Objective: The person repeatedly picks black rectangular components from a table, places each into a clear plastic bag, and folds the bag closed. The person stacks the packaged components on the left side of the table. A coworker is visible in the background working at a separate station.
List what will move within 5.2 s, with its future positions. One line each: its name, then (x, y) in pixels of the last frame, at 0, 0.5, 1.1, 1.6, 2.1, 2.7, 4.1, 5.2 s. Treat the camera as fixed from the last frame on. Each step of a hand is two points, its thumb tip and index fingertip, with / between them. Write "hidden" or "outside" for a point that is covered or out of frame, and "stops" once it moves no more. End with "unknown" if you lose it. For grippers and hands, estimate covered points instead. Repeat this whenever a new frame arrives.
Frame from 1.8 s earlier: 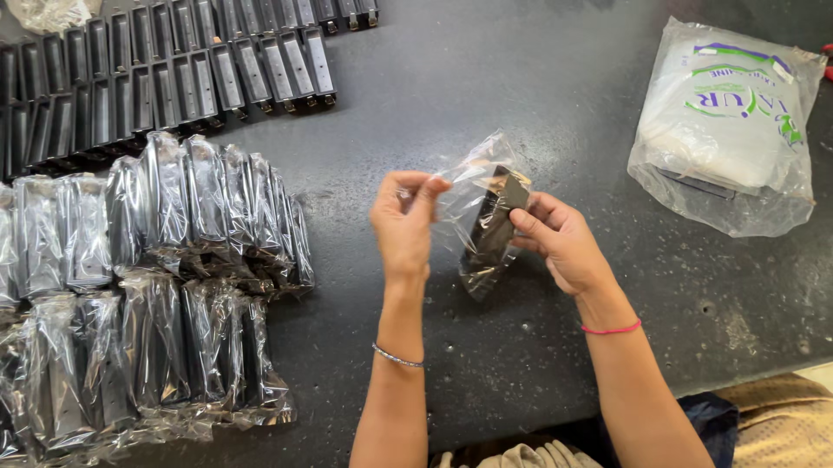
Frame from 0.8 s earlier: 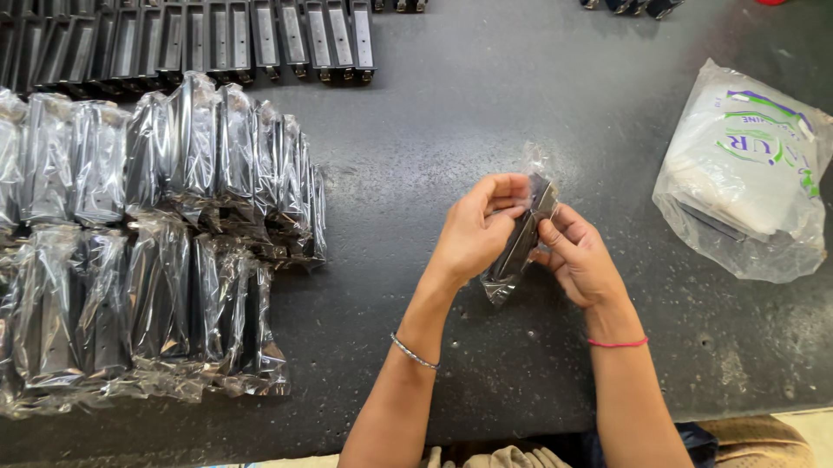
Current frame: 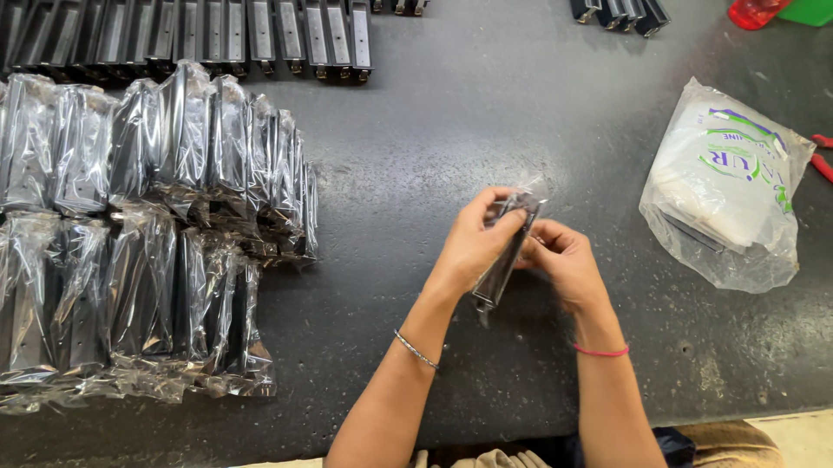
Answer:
black component in clear bag: (506, 254) (513, 231) (518, 233) (522, 233) stops
left hand: (519, 214)/(520, 197) (519, 236)/(525, 214) (519, 236)/(515, 216) (524, 233)/(527, 207) (519, 236)/(536, 216) (521, 228)/(537, 217) (525, 231)/(535, 213) (525, 232)/(528, 214)
right hand: (521, 236)/(515, 230) (558, 214)/(562, 209) (546, 230)/(538, 207) (543, 222)/(531, 207) (541, 215)/(532, 212) (557, 225)/(538, 217) (543, 217)/(536, 219) (542, 221)/(531, 224)

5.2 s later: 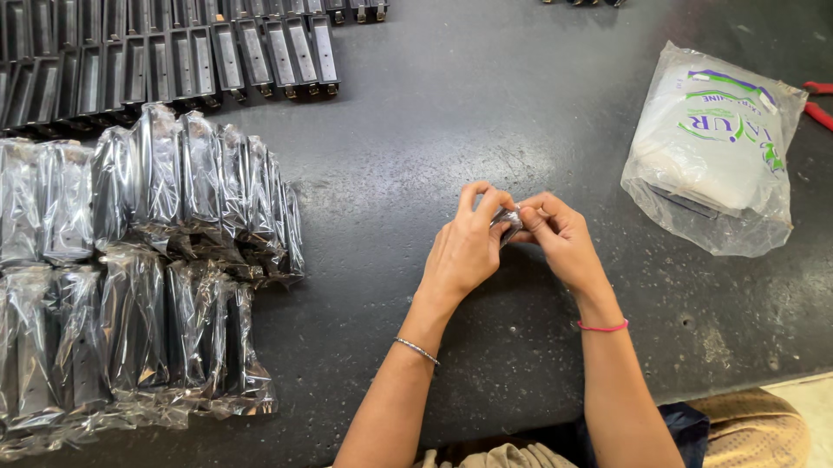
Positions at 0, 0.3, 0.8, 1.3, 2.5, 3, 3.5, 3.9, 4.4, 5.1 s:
black component in clear bag: (506, 221) (512, 210) (472, 212) (93, 291) hidden hidden hidden hidden hidden hidden
large printed plastic packet of bags: (712, 147) (712, 147) (712, 147) (712, 147) (712, 147) (722, 143) (724, 143) (724, 143) (755, 137) (756, 137)
left hand: (506, 224)/(506, 205) (503, 220)/(497, 192) (480, 246)/(469, 190) (140, 275)/(69, 250) (503, 212)/(495, 178) (508, 216)/(504, 185) (509, 216)/(505, 186) (517, 217)/(517, 189) (654, 222)/(687, 179) (663, 190)/(671, 149)
right hand: (524, 209)/(515, 214) (522, 212)/(522, 212) (511, 214)/(512, 195) (505, 208)/(499, 197) (693, 170)/(702, 145) (699, 173)/(701, 162) (719, 171)/(724, 164) (714, 180)/(718, 180) (708, 191)/(709, 182) (681, 197)/(689, 195)

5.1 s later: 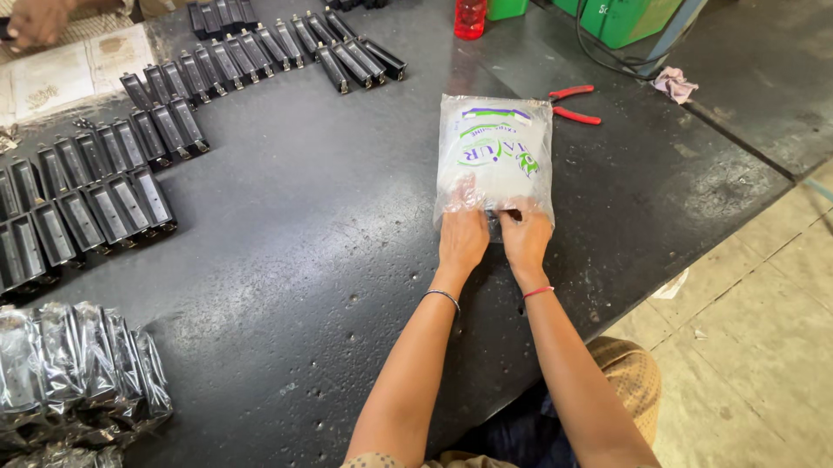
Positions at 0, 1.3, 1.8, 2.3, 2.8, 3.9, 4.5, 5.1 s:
small clear plastic bag: hidden hidden (377, 275) (343, 290) (321, 319) (337, 300) (352, 337) (368, 327)
left hand: (481, 208)/(471, 176) (474, 216)/(461, 229) (315, 259)/(310, 255) (296, 278)/(297, 264) (315, 295)/(306, 259) (298, 264)/(295, 263) (298, 259)/(304, 269) (311, 257)/(320, 268)
right hand: (498, 208)/(503, 204) (482, 182)/(491, 172) (475, 169)/(499, 150) (372, 271)/(373, 250) (336, 285)/(333, 282) (329, 254)/(330, 250) (330, 253)/(331, 253) (334, 248)/(341, 258)

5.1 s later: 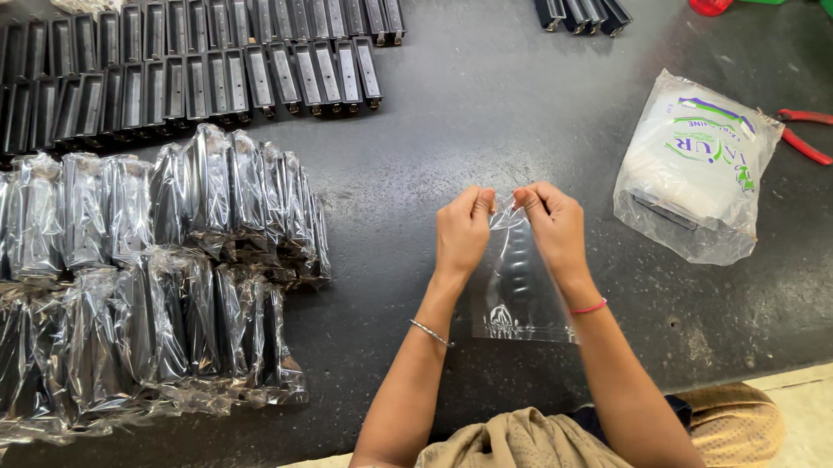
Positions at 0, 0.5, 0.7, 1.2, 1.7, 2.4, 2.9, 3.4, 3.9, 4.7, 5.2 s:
small clear plastic bag: (518, 276) (499, 278) (467, 267) (495, 263) (550, 215) (553, 159) (521, 160) (546, 198) (471, 220) (397, 216) (397, 211)
left hand: (490, 189)/(490, 202) (479, 183)/(484, 198) (455, 178)/(461, 191) (471, 181)/(479, 196) (478, 196)/(490, 176) (518, 213)/(532, 197) (527, 227)/(524, 225) (555, 256)/(550, 250) (435, 193)/(430, 195) (451, 203)/(413, 169) (437, 244)/(429, 205)
right hand: (517, 190)/(514, 202) (525, 199)/(517, 212) (535, 214)/(522, 225) (565, 192)/(551, 216) (567, 197)/(550, 176) (575, 194)/(564, 177) (529, 187)/(532, 172) (515, 200)/(527, 163) (452, 252)/(462, 182) (437, 267)/(447, 216) (447, 259)/(438, 209)

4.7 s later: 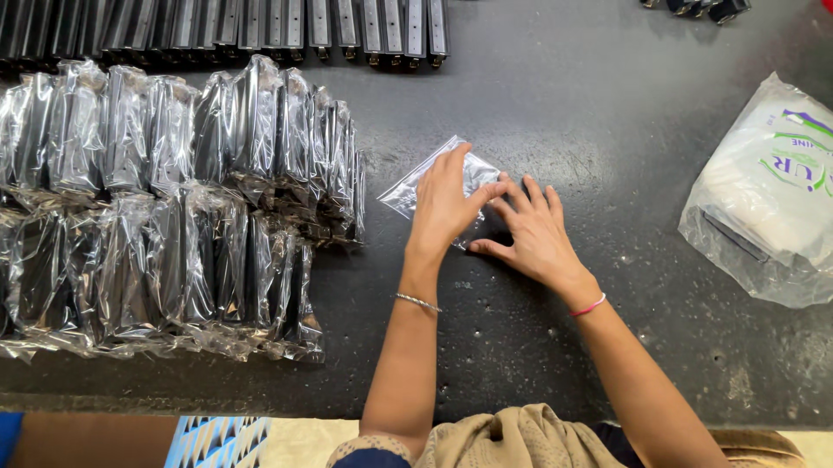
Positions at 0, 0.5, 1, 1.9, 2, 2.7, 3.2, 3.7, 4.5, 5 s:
small clear plastic bag: (440, 189) (440, 184) (438, 163) (413, 165) (414, 164) (416, 163) (421, 161) (413, 155) (438, 166) (471, 181)
black rectangular component: (372, 29) (372, 29) (372, 29) (363, 10) (363, 11) (365, 12) (419, 51) (586, 165) (600, 230) (560, 241)
bunch of black rectangular components: (415, 29) (415, 29) (415, 29) (411, 11) (412, 12) (412, 7) (455, 33) (618, 152) (640, 182) (640, 182)
left hand: (501, 185)/(467, 141) (475, 225)/(475, 183) (474, 180)/(478, 155) (442, 174)/(442, 137) (442, 173)/(443, 137) (442, 166)/(449, 148) (437, 169)/(446, 148) (443, 159)/(446, 144) (490, 180)/(495, 161) (525, 198)/(529, 177)
right hand: (472, 250)/(492, 198) (483, 243)/(484, 189) (493, 157)/(495, 134) (398, 86)/(385, 44) (396, 88)/(382, 44) (408, 65)/(386, 51) (473, 87)/(456, 89) (626, 214)/(601, 207) (601, 250)/(602, 253) (573, 252)/(566, 246)

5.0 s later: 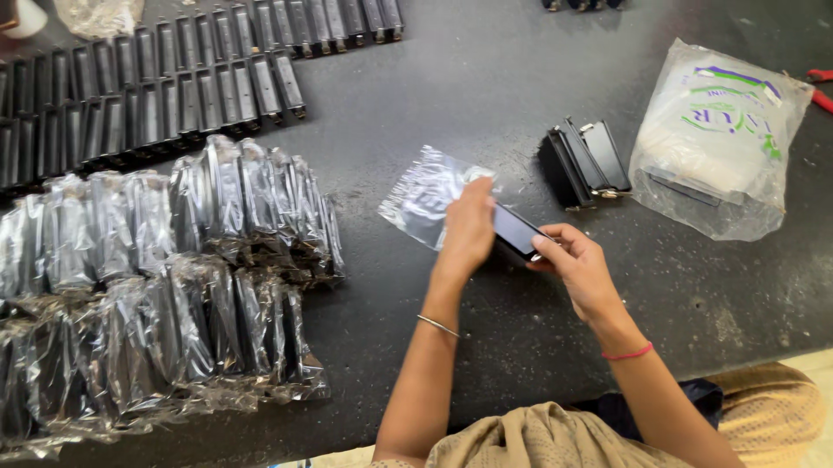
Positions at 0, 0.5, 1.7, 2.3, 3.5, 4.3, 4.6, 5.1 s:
small clear plastic bag: (436, 198) (487, 214) (504, 228) (506, 227) (516, 274) (501, 273) (518, 264) (523, 252)
black rectangular component: (513, 230) (513, 215) (511, 228) (505, 238) (514, 281) (505, 276) (530, 265) (536, 257)
left hand: (488, 201)/(488, 181) (567, 233)/(560, 204) (583, 251)/(574, 218) (454, 214)/(444, 192) (512, 247)/(491, 244) (493, 223)/(488, 230) (521, 216)/(519, 225) (523, 304)/(475, 223)
right hand: (541, 239)/(534, 235) (550, 237)/(534, 230) (565, 262)/(540, 251) (516, 275)/(520, 263) (583, 239)/(576, 237) (548, 245)/(549, 230) (543, 263)/(524, 245) (548, 264)/(536, 256)

